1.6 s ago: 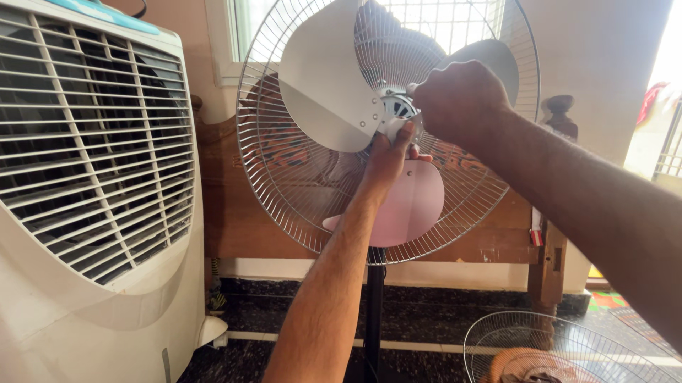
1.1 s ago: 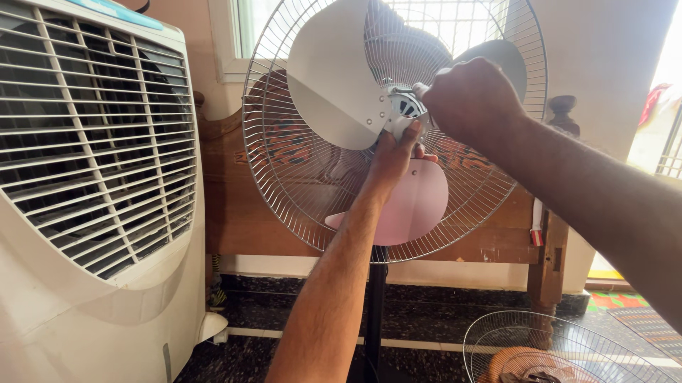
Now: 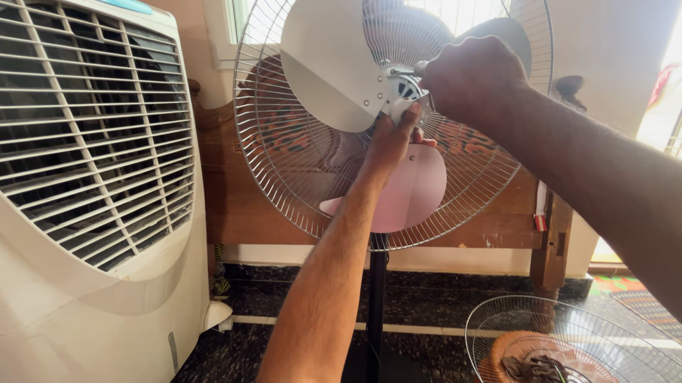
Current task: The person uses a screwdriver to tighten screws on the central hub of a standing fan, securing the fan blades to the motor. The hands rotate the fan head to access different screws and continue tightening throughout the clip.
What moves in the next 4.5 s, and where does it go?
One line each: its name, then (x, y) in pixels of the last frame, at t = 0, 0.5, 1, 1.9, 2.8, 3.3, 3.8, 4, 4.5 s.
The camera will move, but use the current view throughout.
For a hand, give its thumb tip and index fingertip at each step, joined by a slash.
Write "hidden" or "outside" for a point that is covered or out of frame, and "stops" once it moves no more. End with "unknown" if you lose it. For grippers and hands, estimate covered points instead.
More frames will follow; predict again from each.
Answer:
blue-handled screwdriver: (424, 72) (423, 69) (422, 71) (422, 72) (464, 97) (485, 140) (469, 122) (462, 123) (457, 122)
right hand: (442, 84)/(439, 86) (435, 79)/(434, 74) (444, 85)/(440, 82) (439, 84)/(437, 80) (470, 116)/(462, 88) (496, 156)/(487, 140) (471, 141)/(470, 127) (467, 142)/(463, 126) (462, 139)/(460, 126)

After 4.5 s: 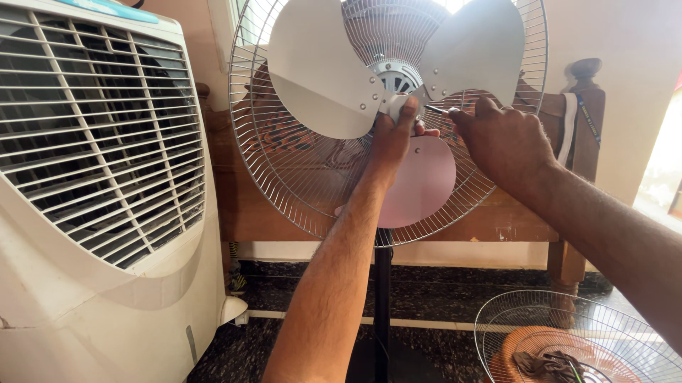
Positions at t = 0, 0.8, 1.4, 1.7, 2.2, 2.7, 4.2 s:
blue-handled screwdriver: (454, 114) (457, 109) (459, 111) (461, 110) (461, 110) (460, 111) (424, 154)
left hand: (414, 97)/(417, 112) (413, 97)/(417, 111) (413, 97)/(418, 115) (413, 97)/(418, 114) (416, 98)/(421, 116) (415, 102)/(419, 115) (388, 138)/(389, 98)
right hand: (459, 130)/(457, 118) (460, 128)/(459, 114) (474, 125)/(448, 103) (480, 126)/(449, 102) (481, 128)/(448, 103) (477, 126)/(449, 102) (447, 175)/(423, 147)

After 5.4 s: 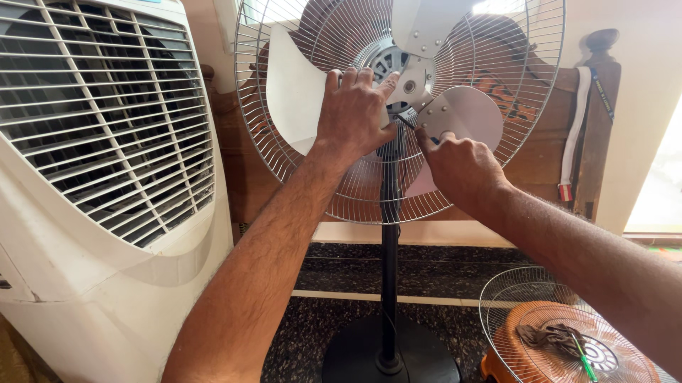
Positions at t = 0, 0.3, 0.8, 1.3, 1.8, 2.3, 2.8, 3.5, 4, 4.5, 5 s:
blue-handled screwdriver: (420, 131) (419, 132) (420, 134) (420, 129) (420, 127) (420, 128) (429, 124) (361, 123) (358, 93) (329, 82) (317, 89)
left hand: (398, 129)/(392, 74) (398, 130)/(392, 74) (397, 130)/(392, 73) (398, 133)/(390, 75) (399, 132)/(390, 78) (398, 132)/(389, 77) (425, 124)/(416, 162) (360, 107)/(373, 109) (358, 99)/(360, 89) (334, 75)/(334, 70) (319, 107)/(323, 88)
right hand: (443, 159)/(419, 125) (443, 159)/(420, 124) (444, 161)/(419, 129) (435, 142)/(419, 125) (428, 135)/(421, 130) (423, 132)/(417, 133) (442, 150)/(448, 127) (453, 179)/(459, 164) (469, 177)/(478, 151) (405, 123)/(390, 81) (412, 94)/(392, 80)

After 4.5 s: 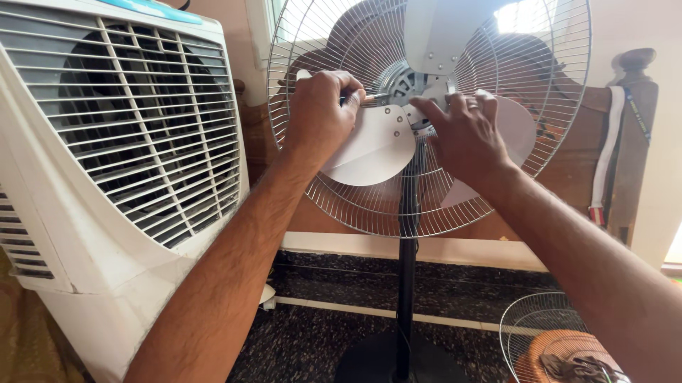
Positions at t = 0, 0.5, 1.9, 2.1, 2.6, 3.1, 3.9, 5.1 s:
blue-handled screwdriver: (357, 100) (345, 106) (372, 110) (374, 108) (370, 102) (366, 96) (359, 108) (387, 105)
left hand: (362, 94)/(362, 90) (347, 123)/(350, 106) (373, 118)/(368, 115) (375, 119)/(365, 117) (390, 117)/(374, 110) (374, 105)/(376, 99) (371, 112)/(361, 100) (405, 97)/(397, 94)
right hand: (428, 141)/(415, 100) (436, 113)/(416, 99) (424, 111)/(409, 106) stops

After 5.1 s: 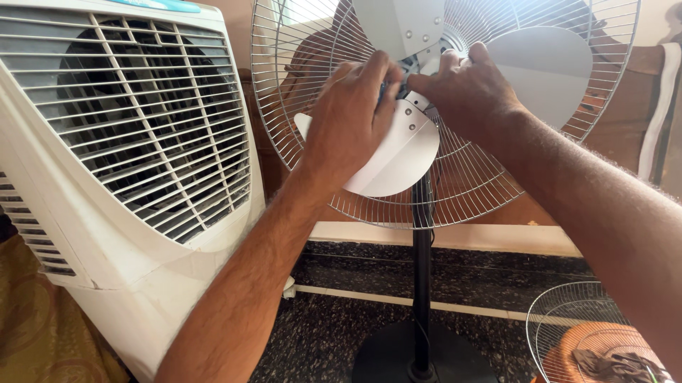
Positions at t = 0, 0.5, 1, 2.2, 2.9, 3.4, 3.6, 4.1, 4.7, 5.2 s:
blue-handled screwdriver: (386, 88) (366, 73) (358, 95) (374, 101) (361, 110) (367, 106) (369, 105) (372, 107) (337, 113) (325, 129)
left hand: (405, 78)/(397, 74) (373, 30)/(389, 75) (363, 56)/(372, 102) (379, 61)/(391, 106) (366, 68)/(378, 114) (362, 67)/(372, 115) (369, 69)/(378, 114) (376, 69)/(387, 114) (358, 74)/(355, 118) (350, 82)/(347, 131)
right hand: (436, 93)/(419, 87) (433, 92)/(418, 86) (430, 94)/(420, 88) (436, 98)/(421, 84) (431, 93)/(419, 86) (434, 94)/(420, 89) (434, 93)/(419, 89) (435, 95)/(423, 89) (435, 96)/(397, 81) (447, 137)/(428, 84)

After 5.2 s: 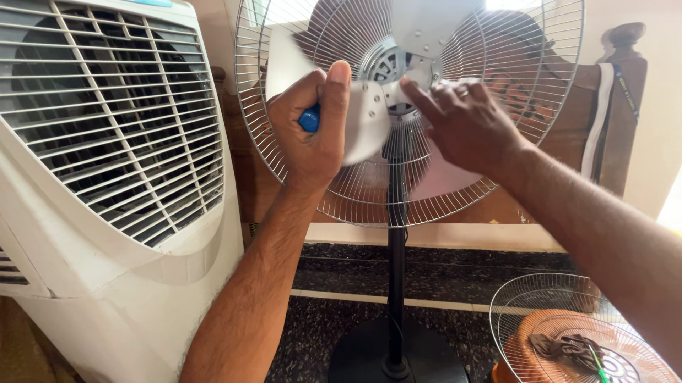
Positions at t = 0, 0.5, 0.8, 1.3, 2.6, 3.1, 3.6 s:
blue-handled screwdriver: (312, 119) (359, 155) (404, 148) (433, 157) (437, 138) (451, 139) (470, 157)
left hand: (338, 74)/(334, 122) (397, 117)/(382, 156) (475, 206)/(446, 215) (457, 238)/(448, 212) (410, 158)/(402, 145) (413, 153)/(404, 122) (449, 184)/(445, 130)
right hand: (422, 133)/(406, 82) (419, 144)/(417, 150) (431, 111)/(404, 157) (429, 138)/(426, 134) (438, 156)/(441, 145) (452, 157)/(454, 141) (473, 170)/(473, 153)

